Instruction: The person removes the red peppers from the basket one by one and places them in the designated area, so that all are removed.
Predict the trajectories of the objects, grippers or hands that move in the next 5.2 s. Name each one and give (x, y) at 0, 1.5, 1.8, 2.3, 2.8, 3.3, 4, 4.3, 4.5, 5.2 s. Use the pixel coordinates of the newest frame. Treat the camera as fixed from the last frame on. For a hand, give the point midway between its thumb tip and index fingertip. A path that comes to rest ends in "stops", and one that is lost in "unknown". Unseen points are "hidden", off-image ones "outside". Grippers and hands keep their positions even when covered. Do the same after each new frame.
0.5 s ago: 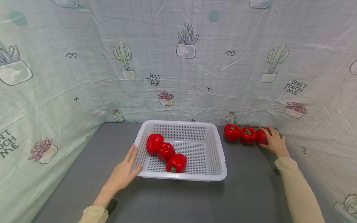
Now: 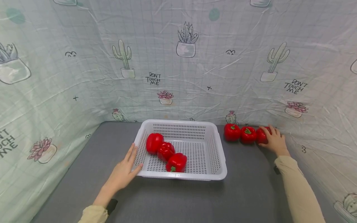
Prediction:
right hand: (260, 136) (234, 132) (224, 132) (204, 131) (183, 133) (171, 149) (171, 164) (171, 166) (172, 168) (175, 166)

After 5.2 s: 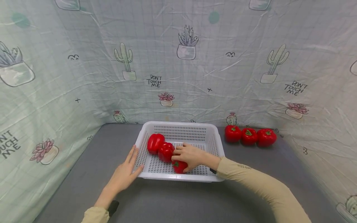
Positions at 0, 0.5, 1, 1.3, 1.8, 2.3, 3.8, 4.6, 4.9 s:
red bell pepper: (180, 164) (181, 163) (182, 155) (188, 151) (200, 145) (215, 142) (240, 143) (237, 147) (237, 147)
right hand: (176, 167) (176, 165) (177, 157) (183, 154) (195, 148) (210, 144) (236, 143) (232, 146) (231, 148)

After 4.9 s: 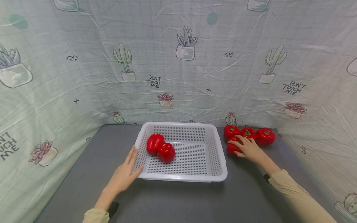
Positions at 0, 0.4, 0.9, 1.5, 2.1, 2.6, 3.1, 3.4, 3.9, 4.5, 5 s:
right hand: (230, 148) (233, 148) (233, 149) (233, 146) (226, 143) (212, 139) (192, 138) (183, 136) (173, 140) (166, 151) (164, 158)

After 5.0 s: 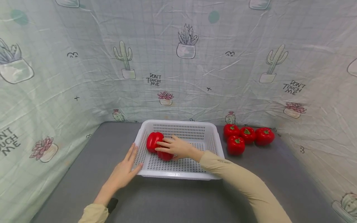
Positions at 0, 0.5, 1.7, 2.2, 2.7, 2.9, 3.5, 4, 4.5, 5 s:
red bell pepper: (166, 152) (165, 151) (171, 148) (172, 142) (178, 138) (184, 138) (205, 142) (225, 143) (243, 145) (256, 147)
right hand: (163, 156) (164, 155) (168, 151) (170, 146) (176, 142) (181, 141) (202, 146) (225, 144) (244, 145) (256, 147)

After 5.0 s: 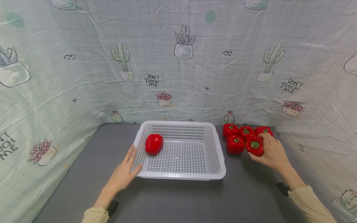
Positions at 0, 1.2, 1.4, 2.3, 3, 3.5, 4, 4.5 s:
right hand: (255, 146) (251, 146) (251, 147) (253, 149) (251, 149) (252, 148) (242, 143) (225, 141)

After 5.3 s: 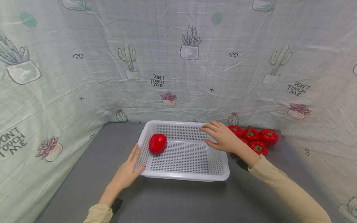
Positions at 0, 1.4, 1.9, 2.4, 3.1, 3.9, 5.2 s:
red bell pepper: (158, 144) (158, 144) (158, 144) (157, 144) (156, 146) (154, 148) (167, 145)
right hand: (202, 136) (167, 136) (158, 138) (155, 140) (153, 144) (149, 150) (160, 146)

